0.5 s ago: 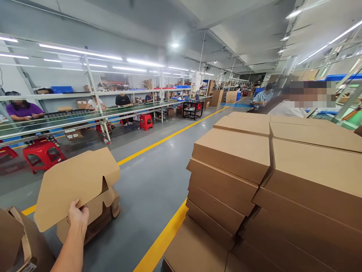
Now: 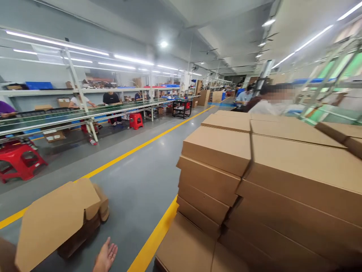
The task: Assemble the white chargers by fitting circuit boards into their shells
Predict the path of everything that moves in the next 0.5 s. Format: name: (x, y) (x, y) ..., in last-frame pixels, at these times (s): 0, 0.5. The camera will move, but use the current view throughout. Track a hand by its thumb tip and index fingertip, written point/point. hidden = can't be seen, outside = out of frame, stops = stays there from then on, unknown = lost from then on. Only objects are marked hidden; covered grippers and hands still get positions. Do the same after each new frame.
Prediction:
left hand: (110, 230)/(110, 231) outside

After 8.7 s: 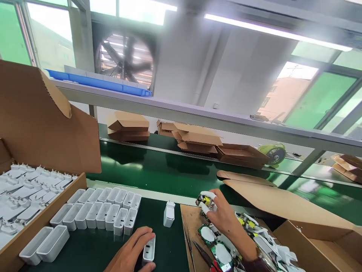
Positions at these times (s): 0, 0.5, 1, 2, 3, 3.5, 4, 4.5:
white charger shell: (149, 249) (148, 244) (146, 249) (145, 241) (144, 242) stops
circuit board with wired plug cap: (206, 202) (160, 244) (164, 219) (154, 240) stops
left hand: (149, 262)/(155, 233) (145, 257)/(150, 226) (149, 258)/(153, 229) (143, 244)/(148, 218) (147, 247)/(148, 223) (148, 248)/(148, 225) (147, 249)/(147, 225) (142, 247)/(146, 225)
right hand: (208, 207)/(200, 200) (171, 264)/(161, 244) (175, 229)/(169, 207) (167, 260)/(156, 226) (166, 264)/(152, 230) (168, 264)/(154, 232) (167, 264)/(154, 235) (167, 258)/(153, 233)

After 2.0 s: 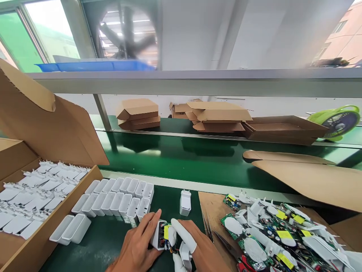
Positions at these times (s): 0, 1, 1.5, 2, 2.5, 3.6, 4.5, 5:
white charger shell: (159, 235) (159, 236) (158, 236) (159, 237) (158, 236) (160, 238) (174, 242) (170, 240)
circuit board with wired plug cap: (168, 235) (167, 237) (166, 237) (166, 237) (166, 236) (168, 238) (171, 242) (167, 234)
left hand: (158, 237)/(160, 211) (162, 241)/(162, 217) (163, 242)/(162, 218) (162, 242)/(161, 218) (158, 240)/(160, 218) (160, 240)/(161, 218) (159, 238)/(165, 233) (158, 235)/(162, 229)
right hand: (185, 258)/(170, 221) (183, 262)/(165, 226) (186, 262)/(167, 227) (185, 262)/(167, 230) (184, 257)/(166, 229) (187, 263)/(170, 242) (177, 257)/(164, 238) (184, 258)/(164, 244)

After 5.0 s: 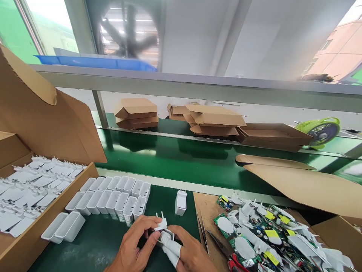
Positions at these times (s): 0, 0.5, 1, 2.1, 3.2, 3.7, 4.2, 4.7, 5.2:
white charger shell: (166, 238) (167, 242) (166, 240) (167, 228) (160, 237) (164, 236) (163, 237) (165, 238) (172, 203)
circuit board with wired plug cap: (163, 232) (165, 234) (165, 235) (170, 225) (163, 228) (164, 232) (161, 232) (164, 233) (172, 199)
left hand: (155, 233)/(158, 227) (165, 247)/(174, 234) (160, 237)/(166, 218) (144, 231)/(151, 216) (165, 266)/(154, 213) outside/(160, 216) (151, 232)/(155, 217) (163, 248)/(167, 231) (171, 213)/(178, 189)
right hand: (178, 256)/(160, 242) (177, 260)/(164, 248) (175, 259)/(160, 247) (180, 240)/(166, 228) (168, 247)/(159, 233) (172, 257)/(159, 242) (165, 247)/(164, 231) (171, 258)/(169, 239) (182, 218)/(183, 197)

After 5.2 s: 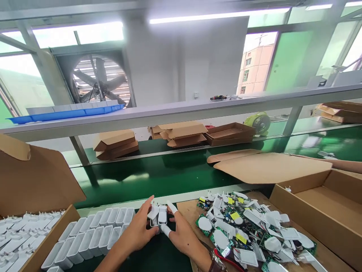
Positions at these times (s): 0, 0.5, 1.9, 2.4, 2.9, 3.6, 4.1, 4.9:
white charger with plug cap: (162, 215) (163, 218) (168, 207) (167, 201) stops
white charger shell: (153, 215) (154, 218) (161, 208) (159, 203) stops
circuit board with wired plug cap: (153, 212) hidden (161, 205) (160, 199) stops
white charger shell: hidden hidden hidden hidden outside (141, 254) stops
circuit board with wired plug cap: (204, 224) (204, 224) (204, 224) (205, 218) (206, 213) (157, 251) (160, 240) (153, 248)
left hand: (153, 225)/(156, 200) (160, 229)/(171, 208) (166, 218)/(156, 190) (100, 222)/(97, 201) outside (138, 271)/(139, 271) (140, 267)/(143, 236) (141, 262)/(139, 231)
right hand: (164, 227)/(163, 207) (164, 231)/(164, 213) (176, 232)/(169, 212) unknown

